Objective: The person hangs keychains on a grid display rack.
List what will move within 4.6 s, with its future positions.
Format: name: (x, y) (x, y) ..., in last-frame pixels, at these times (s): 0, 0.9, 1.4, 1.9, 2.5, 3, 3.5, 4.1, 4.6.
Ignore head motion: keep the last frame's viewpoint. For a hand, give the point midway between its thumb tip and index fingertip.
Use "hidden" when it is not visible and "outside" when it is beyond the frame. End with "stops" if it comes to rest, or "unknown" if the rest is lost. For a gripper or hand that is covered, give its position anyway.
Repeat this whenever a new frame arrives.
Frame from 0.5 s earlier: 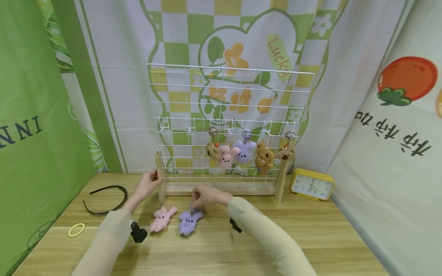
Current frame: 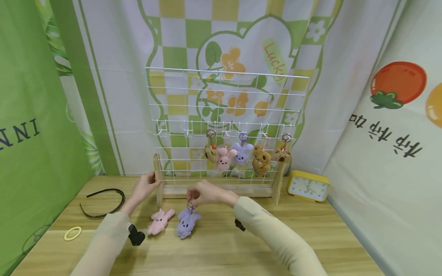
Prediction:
purple bunny plush keychain: (187, 223) (194, 170) (190, 154) (191, 153) (187, 154) stops
right hand: (194, 201) (195, 150) (191, 133) (191, 133) (193, 134) (192, 163) (181, 200) (175, 204) (177, 207)

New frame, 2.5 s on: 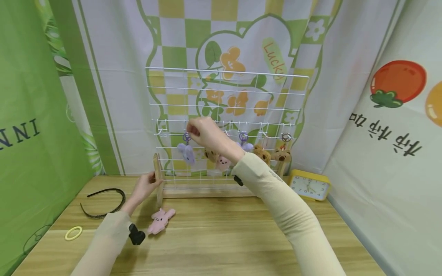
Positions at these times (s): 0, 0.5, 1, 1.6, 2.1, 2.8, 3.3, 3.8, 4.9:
pink bunny plush keychain: (160, 222) (160, 222) (160, 222) (160, 222) (161, 220) (161, 222) (167, 220) (180, 200) (165, 157)
right hand: (193, 134) (192, 162) (181, 199) (175, 204) (177, 207) (177, 206) (179, 198) (181, 176) (165, 129)

